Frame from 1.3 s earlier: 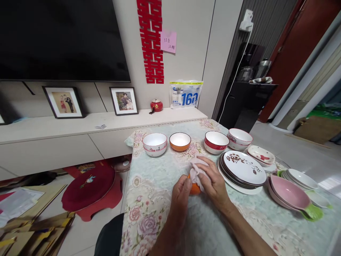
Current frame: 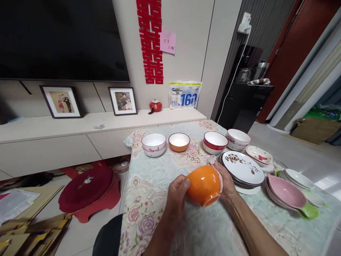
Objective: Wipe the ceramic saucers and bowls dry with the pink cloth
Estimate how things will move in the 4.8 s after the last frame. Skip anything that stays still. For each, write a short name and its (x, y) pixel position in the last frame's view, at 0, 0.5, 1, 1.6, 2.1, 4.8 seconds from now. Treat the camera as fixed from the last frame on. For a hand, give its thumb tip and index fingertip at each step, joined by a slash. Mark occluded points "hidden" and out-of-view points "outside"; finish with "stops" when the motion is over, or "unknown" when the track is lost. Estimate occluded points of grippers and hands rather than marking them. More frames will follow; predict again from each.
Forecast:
orange ceramic bowl: (204, 186) (190, 182) (192, 178) (186, 177) (188, 173) (215, 126)
pink cloth: (216, 169) (198, 168) (208, 171) (189, 170) (205, 184) (199, 177)
left hand: (188, 179)/(186, 190) (189, 179)/(185, 185) (187, 177)/(188, 179) (182, 175)/(186, 166) (172, 172)/(176, 163) (192, 175)/(192, 176)
right hand: (213, 162)/(209, 164) (200, 178)/(195, 161) (209, 163)/(201, 162) (190, 181)/(186, 167) (202, 167)/(196, 169) (212, 119)/(210, 120)

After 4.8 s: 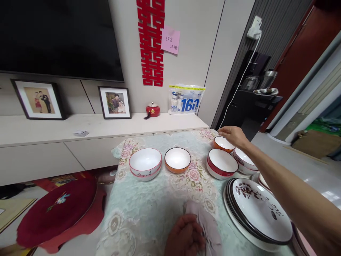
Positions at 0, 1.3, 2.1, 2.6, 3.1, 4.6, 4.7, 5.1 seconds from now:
orange ceramic bowl: (177, 161) (182, 197) (185, 204) (188, 206) (179, 202) hidden hidden (178, 199)
pink cloth: (205, 226) (210, 249) (188, 205) (199, 242) (181, 223) (186, 222) (185, 231) (190, 214)
left hand: (196, 223)/(195, 220) (171, 218)/(167, 192) (187, 227)/(173, 195) (195, 235)/(174, 197) (170, 219)/(166, 194) unknown
right hand: (219, 135)/(216, 134) (210, 224)/(203, 214) (197, 207)/(189, 197) (187, 236)/(183, 234) (185, 248)/(179, 243) (185, 238)/(179, 242) (181, 240)/(180, 247) (192, 232)/(178, 231)

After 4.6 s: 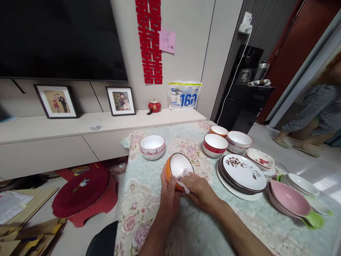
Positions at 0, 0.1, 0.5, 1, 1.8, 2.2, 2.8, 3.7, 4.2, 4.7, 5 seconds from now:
orange ceramic bowl: hidden hidden (179, 172) (178, 173) (181, 172) (182, 171) (182, 172) (182, 173) (182, 173) (195, 180) (194, 182)
pink cloth: (184, 180) (184, 184) (188, 176) (186, 178) (184, 185) (186, 184) (185, 185) (188, 181) (190, 185) (214, 176) (211, 173)
right hand: (184, 189)/(180, 192) (181, 189)/(180, 194) (190, 187)/(179, 186) (189, 190)/(178, 187) (180, 190)/(182, 195) (183, 190)/(184, 194) (180, 190)/(183, 193) (190, 190)/(186, 193) (185, 193)/(190, 197) (210, 159)/(205, 164) (208, 160)/(204, 165)

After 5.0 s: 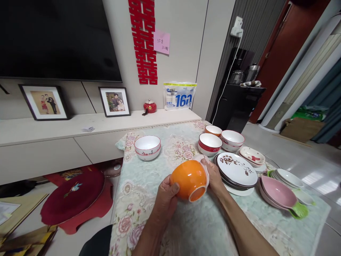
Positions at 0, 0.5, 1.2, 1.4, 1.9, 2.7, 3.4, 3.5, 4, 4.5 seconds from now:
orange ceramic bowl: (189, 181) (180, 180) (184, 184) (184, 185) (192, 185) (189, 185) (188, 182) (192, 182) (190, 183) (195, 186)
pink cloth: (206, 171) (183, 171) (187, 162) (190, 170) (209, 179) (203, 173) (198, 167) (205, 171) (203, 167) (210, 175)
left hand: (180, 184)/(183, 176) (184, 184)/(181, 181) (186, 183)/(180, 190) (186, 185)/(179, 192) (180, 183)/(182, 186) (187, 189)/(180, 193) (186, 187)/(182, 189) (187, 187)/(182, 190) (190, 190)/(182, 193) (187, 189)/(184, 188)
right hand: (203, 159)/(198, 164) (181, 186)/(176, 169) (191, 170)/(184, 162) (193, 168)/(185, 166) (200, 159)/(197, 170) unknown

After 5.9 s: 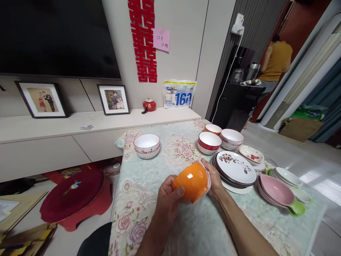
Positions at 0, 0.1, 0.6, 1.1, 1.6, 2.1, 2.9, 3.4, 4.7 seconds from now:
orange ceramic bowl: (191, 182) (192, 181) (190, 186) (191, 183) (183, 179) (194, 182) (189, 188) (189, 181) (182, 179)
pink cloth: (207, 175) (209, 181) (198, 167) (204, 171) (189, 163) (210, 177) (201, 175) (208, 181) (195, 184)
left hand: (184, 189)/(180, 188) (183, 188)/(181, 184) (191, 192)/(184, 194) (188, 188)/(181, 191) (183, 183)/(181, 183) (184, 189)/(184, 186) (191, 192)/(182, 195) (175, 181)/(177, 178) (185, 182)/(176, 165)
right hand: (201, 158)/(198, 166) (201, 158)/(199, 166) (197, 166)/(192, 171) (202, 159)/(193, 160) (188, 173)/(182, 162) (203, 158)/(199, 164) (196, 165)/(191, 173) (200, 159)/(196, 166) (199, 166)/(188, 169)

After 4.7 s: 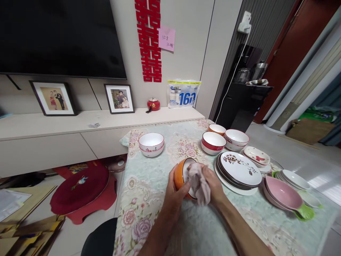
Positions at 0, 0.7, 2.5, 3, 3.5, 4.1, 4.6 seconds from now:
orange ceramic bowl: (186, 178) (174, 171) (179, 170) (178, 170) (178, 170) (180, 170) hidden
pink cloth: (199, 183) (184, 175) (182, 183) (182, 182) (181, 180) (182, 184) (182, 181)
left hand: (189, 180)/(180, 164) (169, 170)/(167, 160) (176, 172)/(165, 160) stops
right hand: (203, 165)/(192, 168) (188, 184)/(180, 183) (185, 188)/(178, 193) stops

